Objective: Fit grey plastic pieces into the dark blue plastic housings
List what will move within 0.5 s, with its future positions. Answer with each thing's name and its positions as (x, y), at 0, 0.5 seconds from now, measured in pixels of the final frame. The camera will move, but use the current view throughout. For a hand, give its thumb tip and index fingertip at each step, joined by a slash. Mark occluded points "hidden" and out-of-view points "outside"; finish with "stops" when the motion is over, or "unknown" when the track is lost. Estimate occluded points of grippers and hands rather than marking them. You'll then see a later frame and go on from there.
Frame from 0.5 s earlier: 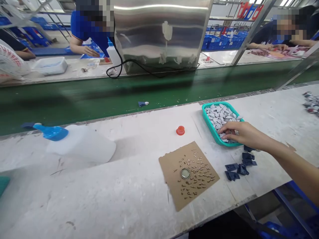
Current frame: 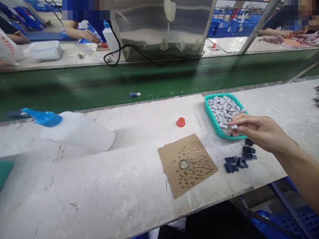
small grey plastic piece: (234, 127) (208, 160)
right hand: (234, 128)/(228, 126) (209, 162)/(207, 157)

